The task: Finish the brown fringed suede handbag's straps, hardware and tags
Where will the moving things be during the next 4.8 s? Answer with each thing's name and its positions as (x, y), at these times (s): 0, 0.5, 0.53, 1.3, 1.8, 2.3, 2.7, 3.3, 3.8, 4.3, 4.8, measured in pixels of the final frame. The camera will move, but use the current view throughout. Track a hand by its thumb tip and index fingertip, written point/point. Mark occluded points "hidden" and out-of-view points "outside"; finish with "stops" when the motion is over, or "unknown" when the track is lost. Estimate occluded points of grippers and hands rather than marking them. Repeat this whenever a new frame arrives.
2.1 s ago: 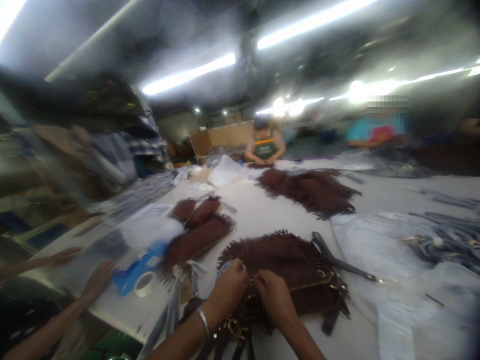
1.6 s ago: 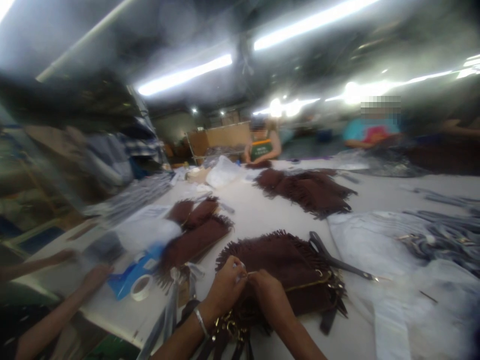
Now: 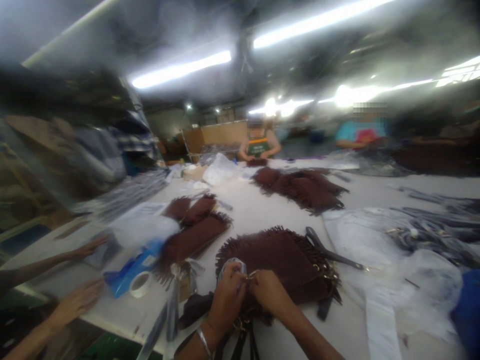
left hand: (243, 282)/(250, 280) (245, 276)/(250, 284) (246, 276)/(249, 284) (252, 280)/(256, 281) (255, 276)/(258, 280) (257, 282)/(260, 268) (257, 284)/(259, 268) (262, 285)/(260, 284) (258, 286)/(261, 287) stops
right hand: (256, 285)/(251, 291) (253, 285)/(252, 293) (253, 285)/(252, 293) (261, 292)/(267, 295) (270, 289)/(265, 293) (265, 282)/(262, 281) (261, 282)/(257, 285) (266, 280)/(265, 282) (267, 286)/(268, 288) (270, 289)/(270, 297) (272, 286)/(271, 286)

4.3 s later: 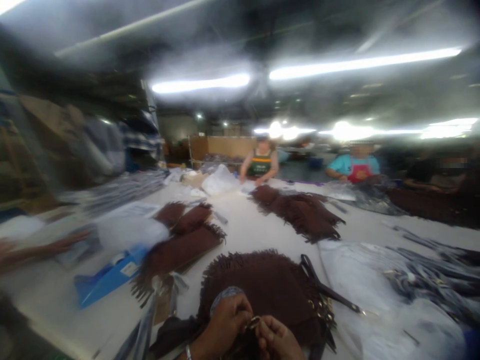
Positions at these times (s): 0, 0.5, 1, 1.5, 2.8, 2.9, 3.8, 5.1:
brown fringed suede handbag: (261, 296) (260, 299) (258, 297) (258, 303) (260, 292) (260, 292) (260, 302) (269, 301)
coiled strap wrapped in clear plastic: (227, 299) (227, 298) (225, 298) (227, 300) (229, 301) (230, 300) outside (254, 345)
left hand: (247, 317)/(252, 318) (247, 317)/(251, 319) (247, 316)/(251, 320) (249, 318)/(252, 321) (255, 318)/(256, 324) (256, 318)/(257, 325) outside (241, 334)/(247, 333)
right hand: (261, 322)/(259, 332) (264, 320)/(262, 318) (255, 316)/(254, 320) (254, 321)/(253, 321) (258, 316)/(262, 322) (258, 316)/(261, 322) outside/(271, 338) (264, 328)/(259, 314)

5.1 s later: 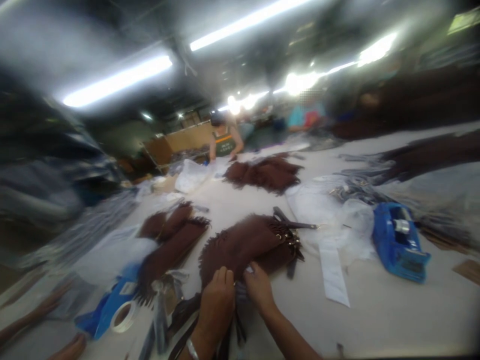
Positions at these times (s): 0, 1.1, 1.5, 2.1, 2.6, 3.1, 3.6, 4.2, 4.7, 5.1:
left hand: (227, 283)/(232, 280) (236, 278)/(239, 279) (244, 261)/(252, 247) (244, 260)/(252, 249) (262, 255)/(252, 247) (258, 252)/(253, 249) (236, 271)/(245, 251) (348, 268)/(351, 252) (367, 287)/(376, 266) (390, 296)/(384, 274)
right hand: (245, 271)/(241, 264) (248, 277)/(246, 271) (256, 270)/(258, 257) (256, 279)/(250, 274) (260, 281)/(257, 278) (246, 305)/(243, 299) (381, 263)/(368, 254) (398, 296)/(374, 277) (394, 288)/(390, 292) (406, 276)/(407, 286)

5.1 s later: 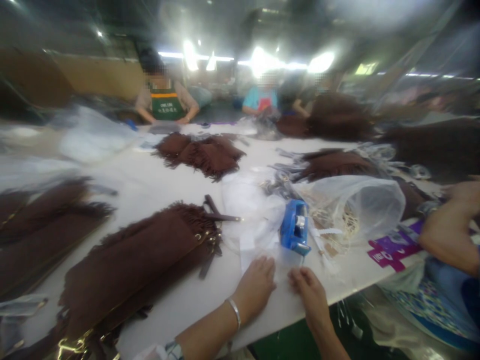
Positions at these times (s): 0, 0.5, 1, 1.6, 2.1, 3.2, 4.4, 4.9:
small clear plastic sleeve: (282, 272) (265, 285) (200, 326) outside outside outside outside outside
left hand: (278, 284)/(279, 265) (263, 278)/(265, 276) (198, 333)/(197, 338) outside outside outside outside outside
right hand: (292, 269)/(291, 275) (269, 295)/(268, 306) (204, 323)/(207, 315) outside outside outside outside outside

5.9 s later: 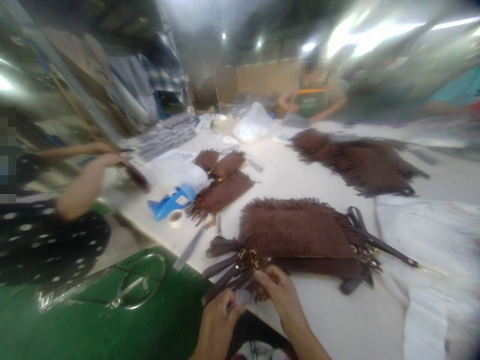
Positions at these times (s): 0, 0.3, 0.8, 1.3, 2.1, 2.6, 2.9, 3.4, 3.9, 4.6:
small clear plastic sleeve: (241, 301) (246, 302) (246, 304) (249, 305) (258, 304) (263, 298) (266, 295) (271, 290) (270, 276) (273, 277)
left hand: (240, 304)/(236, 310) (241, 303)/(245, 307) (249, 300)/(246, 311) (252, 301)/(250, 312) (260, 290)/(265, 297) (262, 281)/(267, 281) (264, 279)/(267, 275) (266, 277)/(273, 280) (266, 269)/(269, 269) (272, 259)/(268, 266)
right hand: (257, 270)/(265, 283) (259, 268)/(261, 282) (261, 268)/(263, 282) (261, 270)/(265, 284) (262, 271)/(269, 284) (275, 287)/(272, 286) (272, 286)/(270, 290) (277, 278)/(277, 286) (278, 266)/(277, 275) (278, 267)/(276, 272)

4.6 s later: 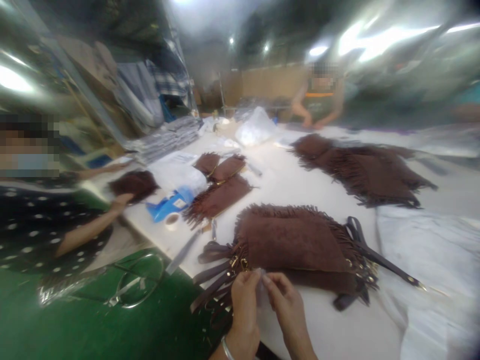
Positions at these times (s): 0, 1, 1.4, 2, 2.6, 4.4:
small clear plastic sleeve: (261, 288) (260, 288) (259, 282) (256, 295) (255, 301) hidden
left hand: (261, 270)/(257, 276) (258, 276)/(257, 280) (257, 276)/(257, 283) (259, 278)/(257, 281) (262, 282)/(259, 284) unknown
right hand: (266, 278)/(265, 283) (264, 283)/(262, 283) (263, 287)/(260, 285) (266, 286)/(260, 286) (266, 295)/(260, 291) outside

